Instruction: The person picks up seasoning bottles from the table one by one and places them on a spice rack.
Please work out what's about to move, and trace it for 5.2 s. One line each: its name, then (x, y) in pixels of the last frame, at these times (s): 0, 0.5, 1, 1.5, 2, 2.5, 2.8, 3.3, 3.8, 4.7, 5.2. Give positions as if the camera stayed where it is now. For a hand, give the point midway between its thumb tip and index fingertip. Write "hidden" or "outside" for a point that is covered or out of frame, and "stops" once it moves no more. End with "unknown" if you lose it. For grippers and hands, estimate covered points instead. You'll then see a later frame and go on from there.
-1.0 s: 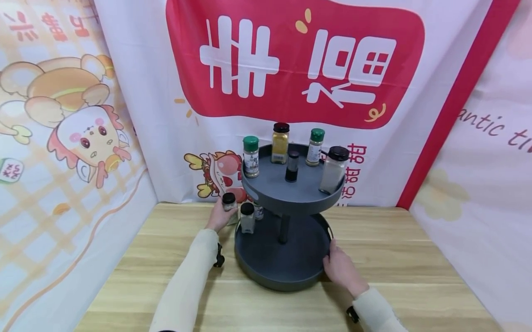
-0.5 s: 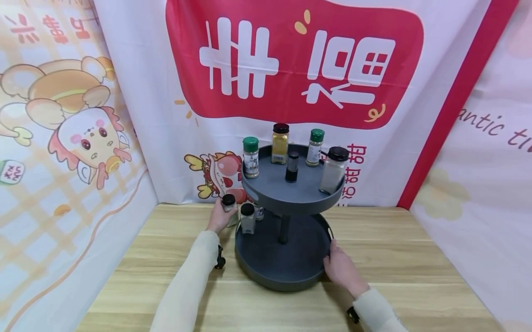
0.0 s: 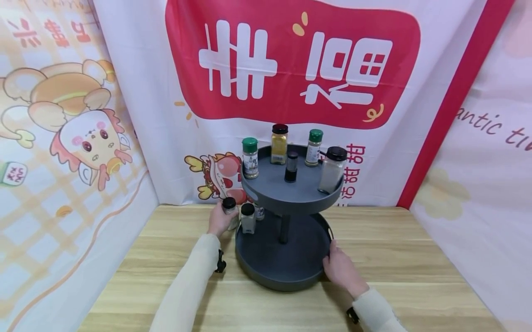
black-capped glass seasoning bottle: (230, 212) (231, 216) (229, 218) (228, 220) (227, 220) (228, 221) (227, 220) (228, 219) (229, 218) (240, 221) (248, 224)
left hand: (229, 207) (231, 212) (228, 214) (228, 217) (227, 217) (227, 218) (226, 217) (227, 215) (228, 215) (241, 216) (249, 219)
right hand: (326, 247) (325, 247) (326, 240) (326, 232) (324, 227) (325, 230) (326, 233) (326, 235) (326, 237) (326, 241) (326, 244)

